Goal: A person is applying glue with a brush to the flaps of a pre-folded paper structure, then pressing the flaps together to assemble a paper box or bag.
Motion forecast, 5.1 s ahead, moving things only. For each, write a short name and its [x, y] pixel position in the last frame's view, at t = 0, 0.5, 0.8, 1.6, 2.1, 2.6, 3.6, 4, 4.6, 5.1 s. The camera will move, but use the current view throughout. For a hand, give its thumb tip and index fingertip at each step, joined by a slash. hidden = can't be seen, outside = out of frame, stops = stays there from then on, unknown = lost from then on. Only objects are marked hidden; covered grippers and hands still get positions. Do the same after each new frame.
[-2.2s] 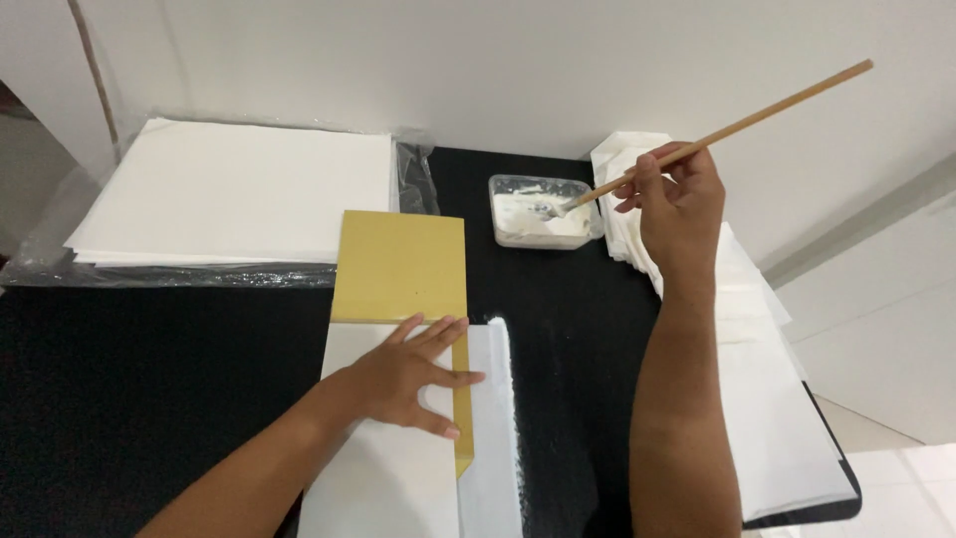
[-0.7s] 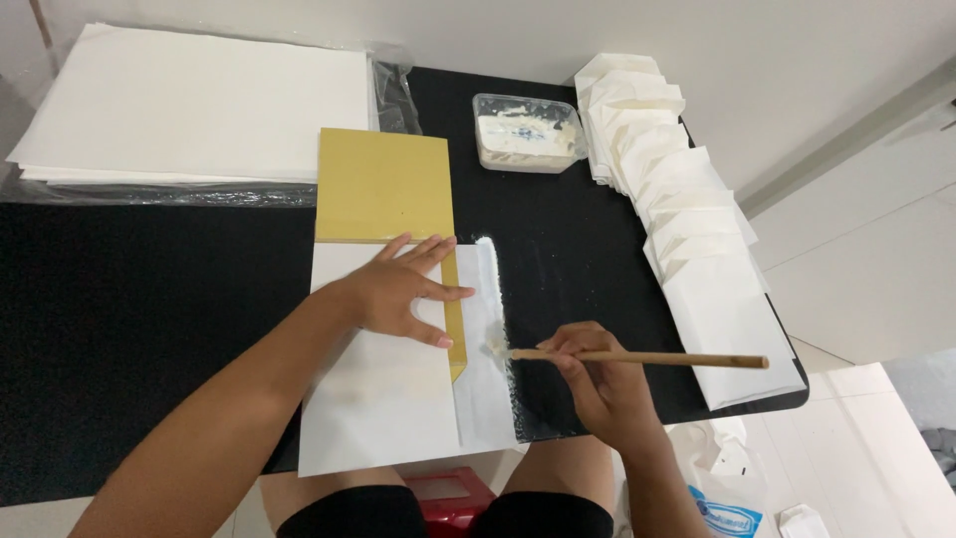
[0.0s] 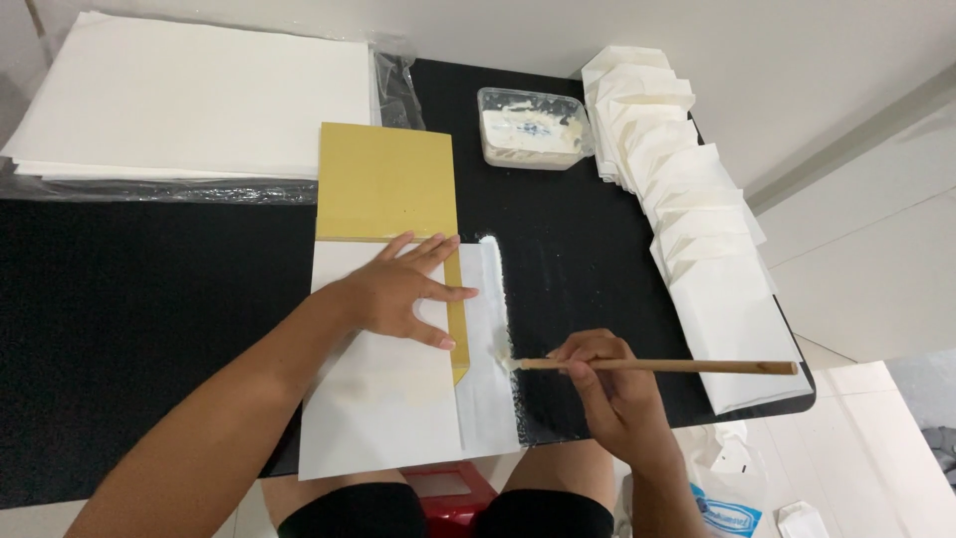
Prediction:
long wooden glue brush: [650, 365] [670, 364] [645, 377] [655, 396] [690, 420] [703, 391] [610, 367] [657, 299] [620, 324] [606, 329]
right hand: [578, 363]/[572, 362] [607, 389]/[598, 390] [574, 374]/[561, 367] [579, 409]/[566, 401] [599, 405]/[587, 399] [610, 403]/[594, 399] [567, 407]/[548, 399] [586, 309]/[578, 309] [557, 352]/[550, 355] [571, 364]/[567, 366]

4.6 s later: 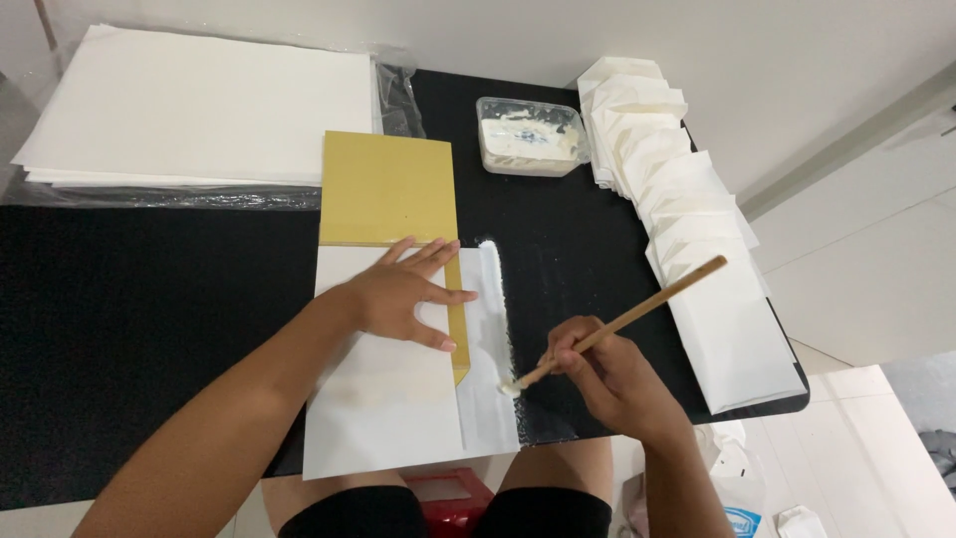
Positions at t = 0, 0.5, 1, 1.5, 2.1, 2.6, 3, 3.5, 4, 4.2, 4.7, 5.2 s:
long wooden glue brush: [615, 324] [602, 330] [577, 256] [580, 201] [584, 217] [600, 257] [603, 292] [584, 349] [584, 298] [584, 269] [588, 218] [581, 241]
right hand: [554, 353]/[548, 356] [568, 364]/[564, 367] [546, 287]/[538, 287] [542, 230]/[535, 231] [535, 221]/[532, 222] [543, 268]/[540, 272] [554, 325]/[548, 327] [557, 384]/[547, 385] [554, 332]/[543, 331] [548, 300]/[540, 300] [539, 243]/[534, 244] [529, 236]/[527, 239]

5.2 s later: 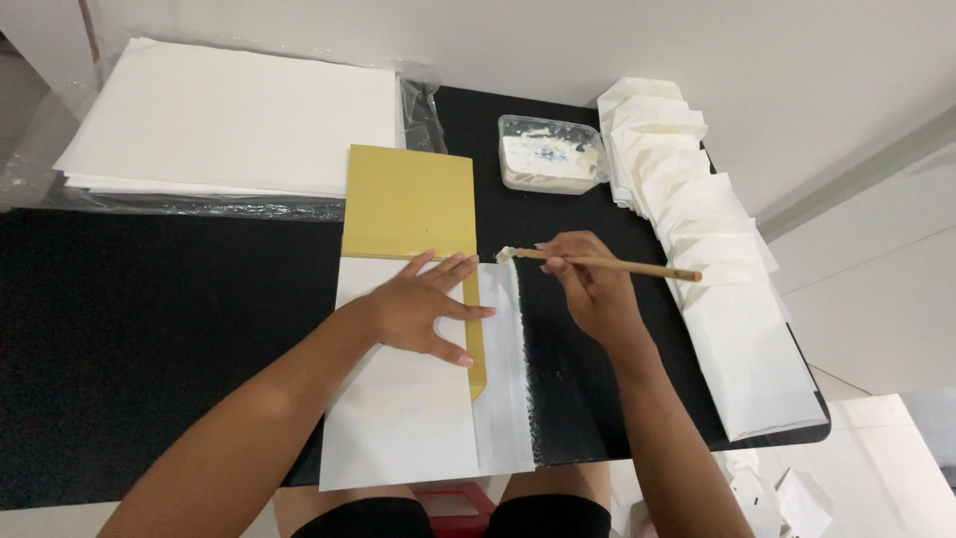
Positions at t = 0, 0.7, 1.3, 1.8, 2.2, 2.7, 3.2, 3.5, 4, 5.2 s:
long wooden glue brush: [600, 262] [617, 293] [589, 351] [601, 318] [605, 283] [603, 253] [594, 254] [600, 275] [614, 298] [604, 334]
right hand: [548, 255]/[546, 258] [572, 315]/[557, 316] [564, 381]/[552, 388] [571, 353]/[553, 350] [563, 316]/[545, 310] [554, 283]/[542, 277] [543, 257]/[539, 259] [546, 258]/[541, 261] [556, 305]/[546, 311] [577, 369]/[569, 372]

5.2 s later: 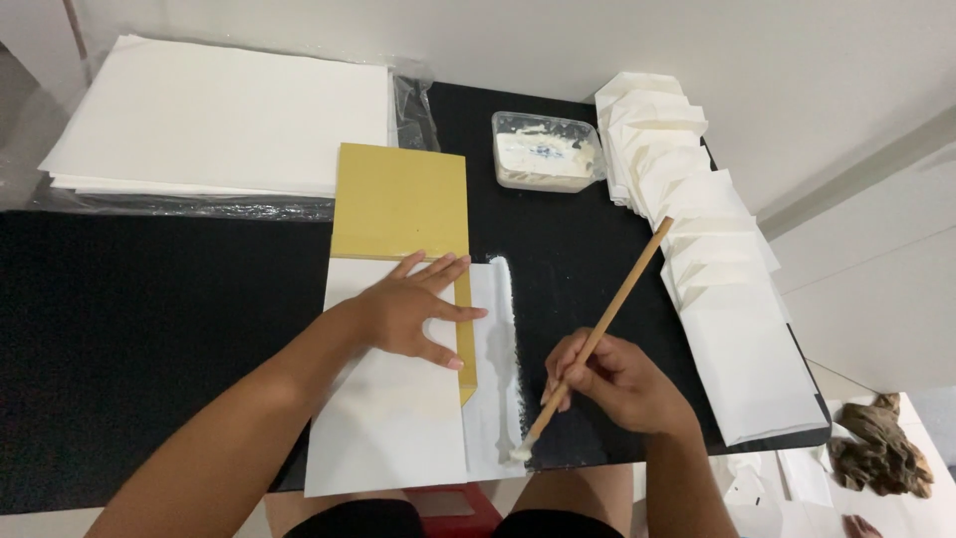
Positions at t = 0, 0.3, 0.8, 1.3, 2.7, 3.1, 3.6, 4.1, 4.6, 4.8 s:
long wooden glue brush: [595, 338] [591, 292] [591, 220] [624, 235] [597, 369] [602, 341] [599, 283] [594, 238] [593, 220] [595, 228]
right hand: [567, 374]/[560, 377] [559, 325]/[542, 323] [554, 251]/[541, 252] [563, 235]/[553, 235] [564, 407]/[553, 408] [571, 377]/[555, 373] [557, 319]/[542, 315] [550, 273]/[537, 271] [546, 241]/[539, 242] [543, 240]/[536, 241]

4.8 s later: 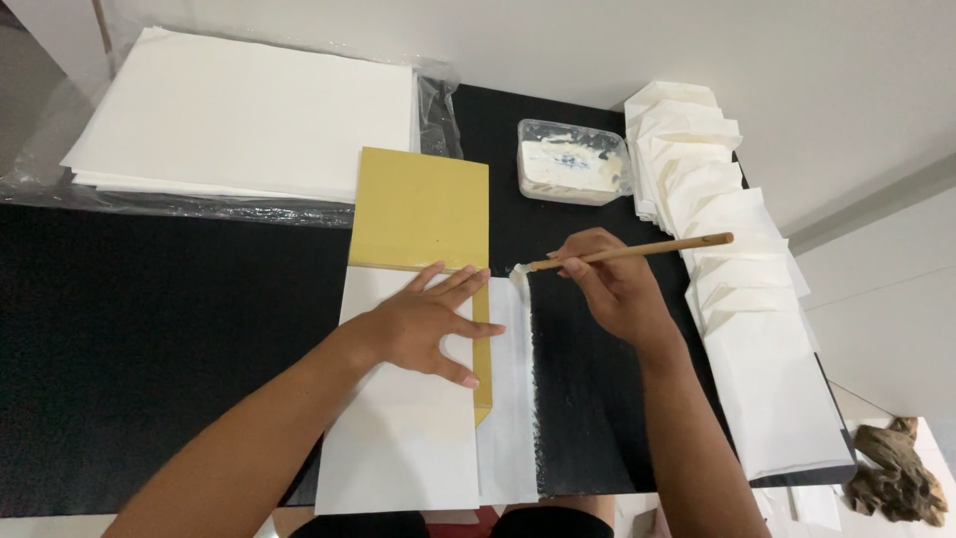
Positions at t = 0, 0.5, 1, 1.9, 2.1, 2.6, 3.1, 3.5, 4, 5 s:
long wooden glue brush: [623, 253] [661, 255] [624, 224] stops
left hand: [485, 388]/[498, 333] [485, 388]/[498, 336] [485, 388]/[501, 312] [476, 391]/[491, 291] [479, 392]/[490, 289] [473, 390]/[489, 287] [472, 391]/[488, 289] [467, 383]/[488, 288] stops
right hand: [567, 260]/[559, 261] [610, 220]/[604, 218] [602, 218]/[636, 188] [598, 246]/[652, 217] [595, 249]/[649, 217] [589, 253]/[641, 220] [614, 292]/[635, 282] [501, 526]/[480, 532] [497, 488]/[499, 524] [477, 479]/[481, 494]

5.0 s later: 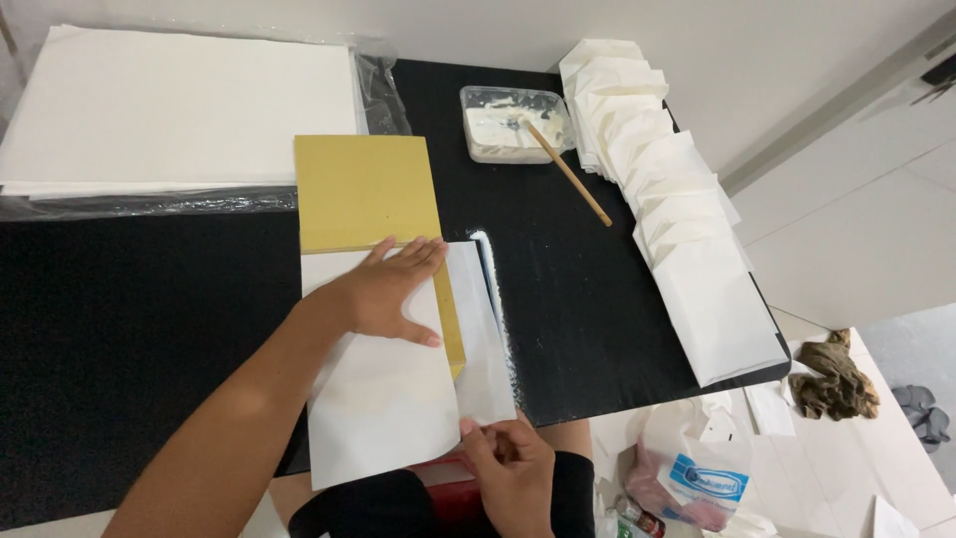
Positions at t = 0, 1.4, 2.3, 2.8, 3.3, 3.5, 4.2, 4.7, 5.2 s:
folded white paper sheet: [402, 360] [386, 372] [378, 370] [383, 368] [397, 368] stops
left hand: [440, 343]/[446, 249] [403, 361]/[402, 266] [414, 355]/[391, 280] [417, 352]/[396, 278] [415, 429]/[361, 326] [408, 495]/[366, 391] [367, 381]/[347, 307] [421, 375]/[408, 293] [429, 376]/[421, 283]
right hand: [465, 422]/[470, 435] [436, 373]/[486, 315] [434, 371]/[470, 311] [460, 350]/[462, 318] [468, 346]/[490, 316] [451, 362]/[490, 311] [448, 364]/[496, 291] [447, 352]/[493, 299] [461, 377]/[478, 323]

